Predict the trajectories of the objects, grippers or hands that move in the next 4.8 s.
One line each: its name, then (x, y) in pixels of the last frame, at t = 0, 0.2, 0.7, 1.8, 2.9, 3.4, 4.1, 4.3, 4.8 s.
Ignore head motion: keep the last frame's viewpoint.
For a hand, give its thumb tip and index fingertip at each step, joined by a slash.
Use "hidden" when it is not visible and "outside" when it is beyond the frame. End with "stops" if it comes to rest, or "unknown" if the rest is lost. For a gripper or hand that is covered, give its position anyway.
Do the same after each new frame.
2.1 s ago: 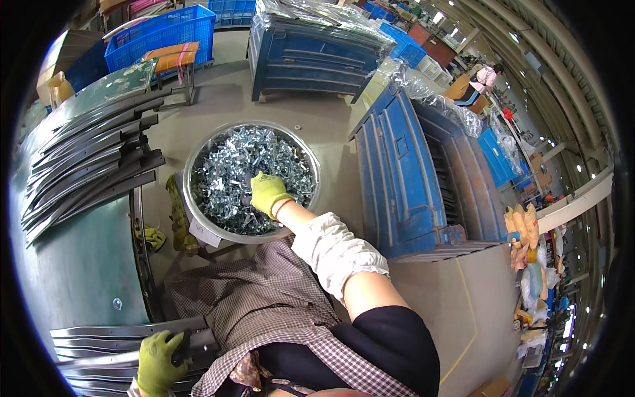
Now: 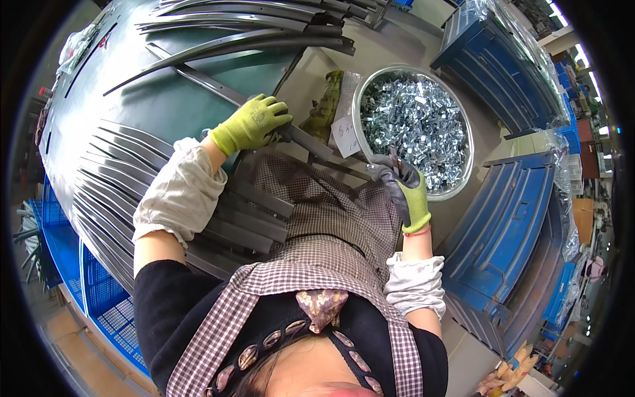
long dark curved strip: (233, 96) (231, 104) (231, 106) (238, 110) (237, 110) (235, 110) (221, 119) (220, 121) (178, 143)
thin metal hand tool: (394, 159) (395, 169) (386, 172) (338, 169) (329, 182) (323, 181) (325, 187) (336, 186) (416, 141)
left hand: (275, 137)/(287, 118) (280, 136)/(284, 124) (285, 150)/(300, 130) (281, 155)/(301, 129) (279, 157)/(298, 135) (282, 154)/(297, 135) (275, 162)/(287, 145) (276, 164)/(289, 146) (241, 182)/(252, 158)
right hand: (383, 172)/(376, 160) (382, 182)/(376, 172) (371, 189)/(369, 167) (334, 184)/(342, 167) (348, 193)/(343, 185) (333, 189)/(337, 182) (334, 197)/(331, 186) (353, 197)/(349, 187) (405, 151)/(418, 137)

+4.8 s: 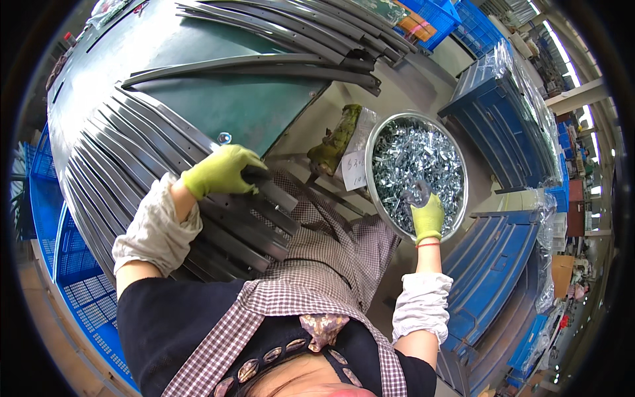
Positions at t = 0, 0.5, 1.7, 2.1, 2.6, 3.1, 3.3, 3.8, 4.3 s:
long dark curved strip: (248, 70) (255, 68) (249, 127) (251, 126) (253, 125) (255, 128) (253, 132) (252, 136) (253, 139)
thin metal hand tool: (417, 187) hidden (455, 189) (453, 172) (346, 209) (362, 199) (351, 200) (339, 206) (334, 215)
left hand: (249, 193)/(265, 173) (259, 72)/(263, 49) (227, 126)/(244, 109) (239, 130)/(256, 108) (308, 224)/(326, 212) (299, 180)/(325, 157) (295, 187)/(317, 166) (289, 193)/(309, 176) (293, 190)/(311, 172)
right hand: (404, 194)/(419, 183) (408, 187)/(412, 185) (439, 189)/(434, 183) (435, 187)/(436, 173) (334, 231)/(332, 210) (344, 218)/(352, 200) (341, 216)/(348, 198) (337, 216)/(340, 207) (346, 225)/(343, 218)

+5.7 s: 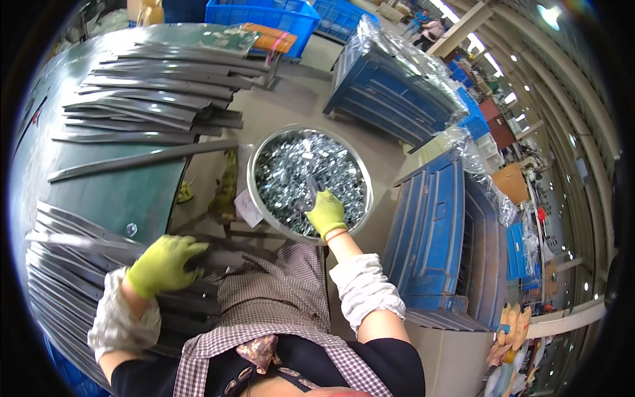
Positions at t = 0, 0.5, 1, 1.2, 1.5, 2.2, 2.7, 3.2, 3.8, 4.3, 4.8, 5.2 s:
long dark curved strip: (141, 159) (141, 159) (144, 170) (144, 174) (142, 177) (107, 181) (92, 184) (136, 193) (145, 199) stops
thin metal hand tool: (313, 187) (329, 186) (345, 186) (340, 188) (335, 189) (332, 191) (327, 185) (330, 195) (280, 230) (249, 242) (254, 238) (253, 228)
left hand: (196, 272)/(201, 249) (163, 227)/(167, 208) (168, 177)/(174, 156) (163, 179)/(169, 157) (144, 189)/(151, 165) unknown
right hand: (299, 205)/(310, 191) (315, 195)/(319, 191) (335, 192)/(332, 192) (330, 195)/(325, 194) (326, 197)/(322, 196) (327, 197)/(325, 195) (325, 202)/(323, 194) (323, 207)/(322, 197) (273, 250)/(266, 231) (248, 273)/(241, 253) (253, 261)/(248, 245) (248, 249)/(244, 237)

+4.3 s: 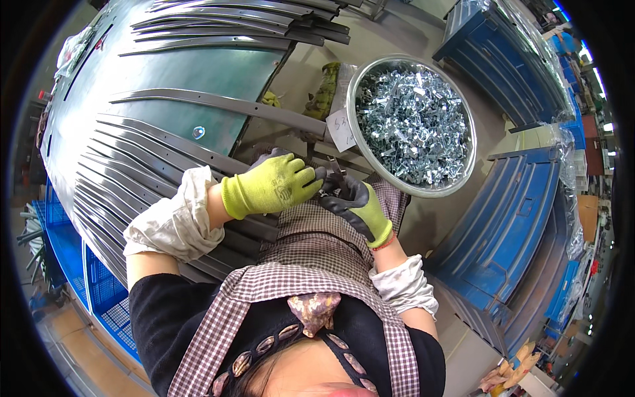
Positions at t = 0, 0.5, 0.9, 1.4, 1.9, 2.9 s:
long dark curved strip: (218, 100) (218, 100) (218, 100) (218, 100) (225, 115) (224, 119)
thin metal hand tool: (333, 167) (340, 164) (341, 153) (327, 163) (329, 162) (331, 178)
left hand: (300, 194)/(316, 182) (294, 174)/(322, 154) (294, 160)/(313, 137) (301, 183)/(317, 173) (273, 161)/(292, 131) (277, 164)/(294, 140)
right hand: (322, 202)/(320, 177) (331, 189)/(330, 170) (330, 174)/(328, 160) (318, 189)/(322, 169) (324, 178)/(331, 157) (345, 190)/(342, 182)

